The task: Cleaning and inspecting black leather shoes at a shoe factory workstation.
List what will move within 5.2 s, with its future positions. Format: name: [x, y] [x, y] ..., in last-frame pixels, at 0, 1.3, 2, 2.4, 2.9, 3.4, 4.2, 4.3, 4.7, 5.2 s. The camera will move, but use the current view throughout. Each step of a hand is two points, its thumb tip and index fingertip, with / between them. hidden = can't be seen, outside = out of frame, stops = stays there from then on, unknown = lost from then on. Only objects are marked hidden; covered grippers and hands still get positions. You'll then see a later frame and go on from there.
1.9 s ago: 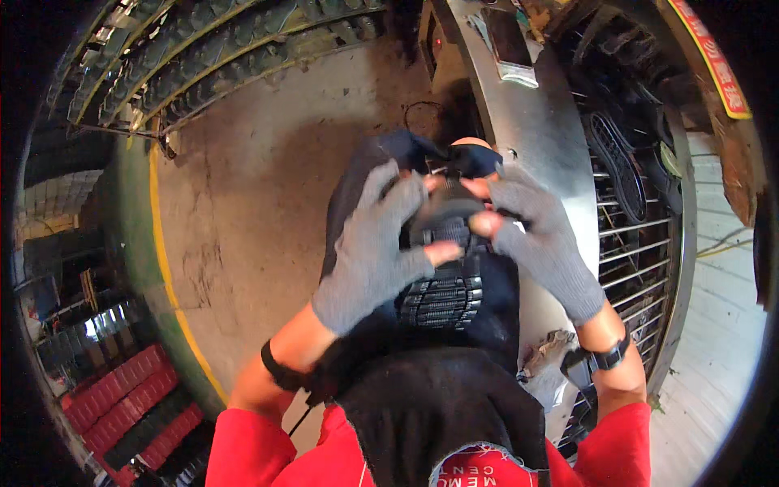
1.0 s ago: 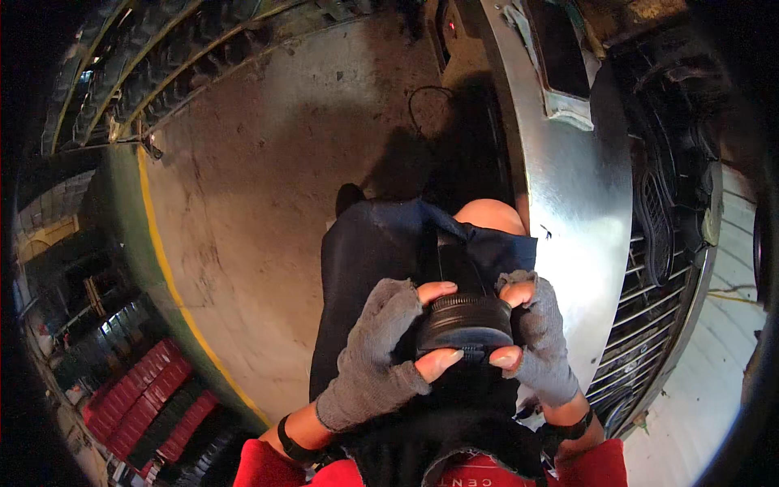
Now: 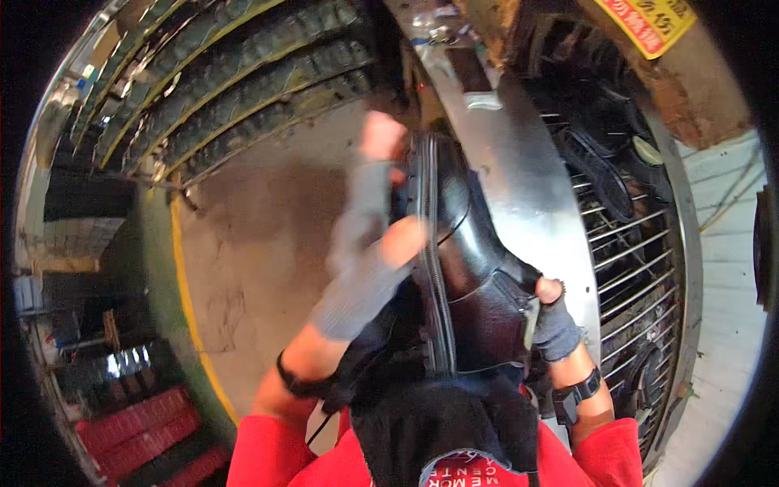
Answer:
black leather shoe with sole: [469, 262] hidden hidden hidden hidden [634, 378] stops
black rubber sole: [596, 174] [591, 189] [448, 252] [438, 247] [442, 253] [416, 303] [427, 233] [408, 208] [388, 203] [398, 218]
black leather shoe upper on last: [646, 163] hidden [677, 209] [645, 220] [624, 248] [484, 245] [519, 256] [501, 252] [455, 268] [460, 283]
left hand: [427, 226]/[393, 145] [451, 266]/[457, 243] [436, 253]/[435, 249] [429, 255]/[431, 250] [432, 254]/[430, 241] [408, 174]/[459, 168] [412, 154]/[420, 148] [372, 136]/[406, 124] [357, 138]/[431, 135] [356, 178]/[437, 164]
right hand: [537, 280]/[490, 259] [601, 236]/[612, 222] [644, 159]/[653, 147] [640, 249]/[640, 236] [634, 254]/[626, 248] [541, 325]/[502, 254] [573, 243]/[499, 250] [558, 230]/[470, 247] [497, 240]/[438, 259] [492, 271]/[461, 269]

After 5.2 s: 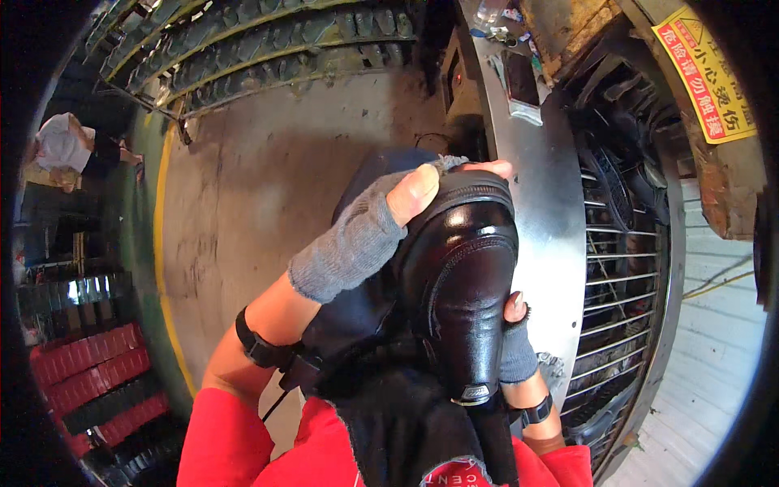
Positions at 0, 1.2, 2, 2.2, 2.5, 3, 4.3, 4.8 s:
black rubber sole: [432, 213] [465, 202] [441, 190] [474, 250] [476, 257] [456, 283] [451, 272] [441, 253]
black leather shoe upper on last: [463, 292] [446, 318] [490, 237] [534, 290] [528, 284] [483, 308] [452, 234] [441, 210]
left hand: [426, 161]/[491, 169] [474, 320]/[501, 204] [499, 252]/[427, 142] [498, 335]/[454, 209] [476, 326]/[440, 236] [417, 297]/[459, 273] [447, 237]/[442, 193] [445, 223]/[433, 171]
right hand: [501, 289]/[461, 276] [585, 238]/[634, 153] [496, 336]/[512, 264] [555, 337]/[534, 287] [551, 315]/[532, 281] [485, 265]/[495, 219] [467, 238]/[480, 212] [473, 207]/[461, 168]

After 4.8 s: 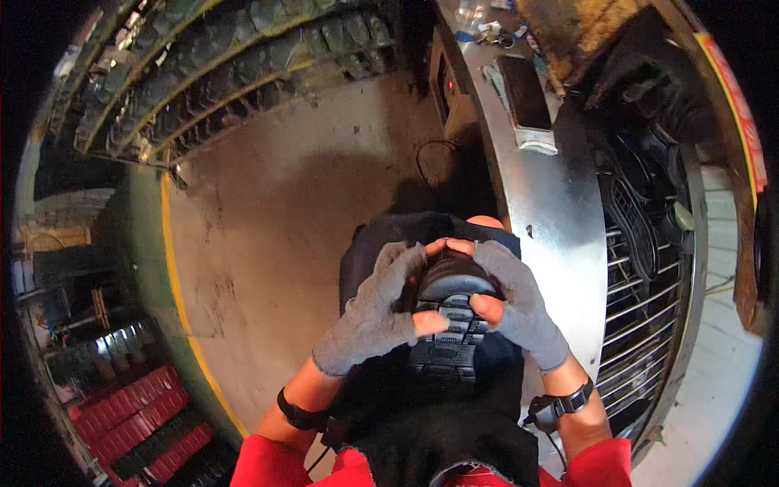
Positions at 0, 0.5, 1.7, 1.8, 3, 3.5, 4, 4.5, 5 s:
black rubber sole: [450, 323] [534, 336] hidden hidden hidden hidden hidden hidden hidden
black leather shoe upper on last: [448, 265] [576, 346] [618, 440] stops
black rubber sole: [629, 222] [629, 222] [569, 357] [577, 345] [459, 308] [459, 316] [459, 318] [442, 398] [442, 398]
black leather shoe upper on last: [672, 222] [672, 222] [672, 222] [672, 222] [666, 229] [659, 308] [641, 323] [502, 433] [527, 388]
left hand: [447, 324]/[432, 242] [544, 477]/[587, 475] [521, 399]/[542, 325] [517, 395]/[532, 320] [446, 304]/[437, 282] [452, 306]/[453, 279] [443, 306]/[432, 272] [448, 302]/[505, 243] [497, 289]/[540, 269]
right hand: [477, 307]/[464, 241] [631, 367]/[592, 367] [665, 374]/[640, 343] [697, 348]/[654, 316] [649, 238]/[660, 211] [641, 341]/[655, 315] [650, 319]/[644, 312] [555, 408]/[521, 341] [573, 346]/[497, 337]

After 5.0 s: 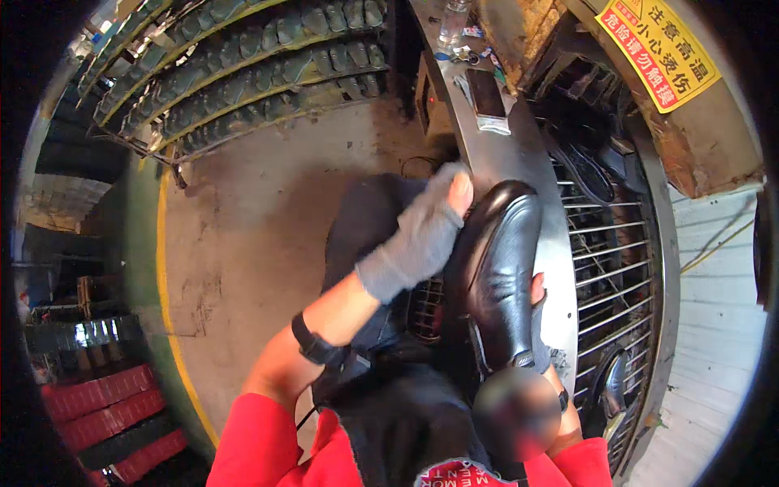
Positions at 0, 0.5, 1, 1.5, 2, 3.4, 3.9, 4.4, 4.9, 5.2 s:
black rubber sole: [426, 304] [438, 266] [425, 267] [418, 196] [418, 197] [457, 213] [458, 190] [458, 250] [493, 215] [419, 265]
black leather shoe upper on last: [499, 278] [552, 276] [535, 276] [441, 283] [439, 271] [486, 299] [493, 279] [502, 279] [492, 278] [442, 265]
left hand: [455, 177]/[488, 179] [438, 207]/[444, 173] [408, 167]/[466, 184] [393, 129]/[451, 145] [434, 181]/[466, 166] [466, 294]/[473, 205] [496, 258]/[445, 164] [472, 313]/[425, 221] [465, 304]/[447, 210] [384, 310]/[411, 303]
right hand: [538, 269]/[470, 273] [597, 263]/[521, 260] [587, 265]/[509, 262] [490, 261]/[435, 271] [497, 264]/[437, 271] [525, 251]/[554, 156] [532, 336]/[530, 218] [542, 306]/[509, 284] [520, 332]/[498, 273] [448, 237]/[454, 204]

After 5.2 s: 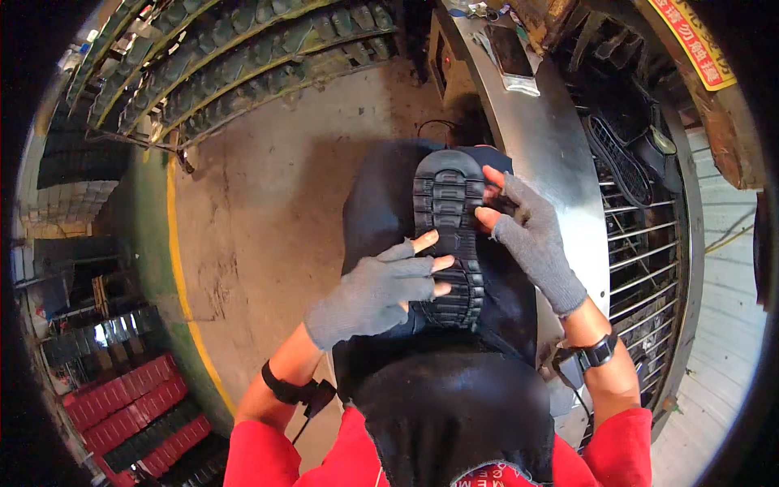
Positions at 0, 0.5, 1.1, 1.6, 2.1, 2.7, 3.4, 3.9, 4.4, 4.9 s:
black rubber sole: [448, 241] [467, 291] [462, 198] [457, 209] [519, 201] hidden hidden hidden hidden hidden
black leather shoe upper on last: [482, 250] [451, 189] [449, 134] [453, 112] [596, 230] [710, 329] [710, 329] [710, 329] [710, 329] hidden
black rubber sole: [621, 161] [621, 161] [621, 161] [621, 161] [621, 161] [621, 161] [588, 208] [463, 235] [456, 231] [475, 235]
black leather shoe upper on last: [658, 152] [658, 152] [658, 152] [658, 152] [658, 152] [658, 152] [658, 152] [646, 175] [646, 240] [603, 258]
left hand: [411, 294]/[441, 287] [444, 327]/[450, 263] [457, 215]/[443, 167] [446, 223]/[436, 154] [570, 372]/[623, 362] [407, 253]/[413, 235] [560, 265]/[552, 196] [450, 255]/[454, 245] [445, 251]/[447, 238] [472, 203]/[465, 155]
right hand: [483, 212]/[488, 173] [494, 310]/[490, 267] [478, 213]/[486, 179] [473, 195]/[460, 145] [636, 253]/[591, 260] [638, 303]/[655, 286] [654, 162]/[616, 144] [646, 190]/[654, 160] [658, 252]/[675, 241] [618, 295]/[606, 279]

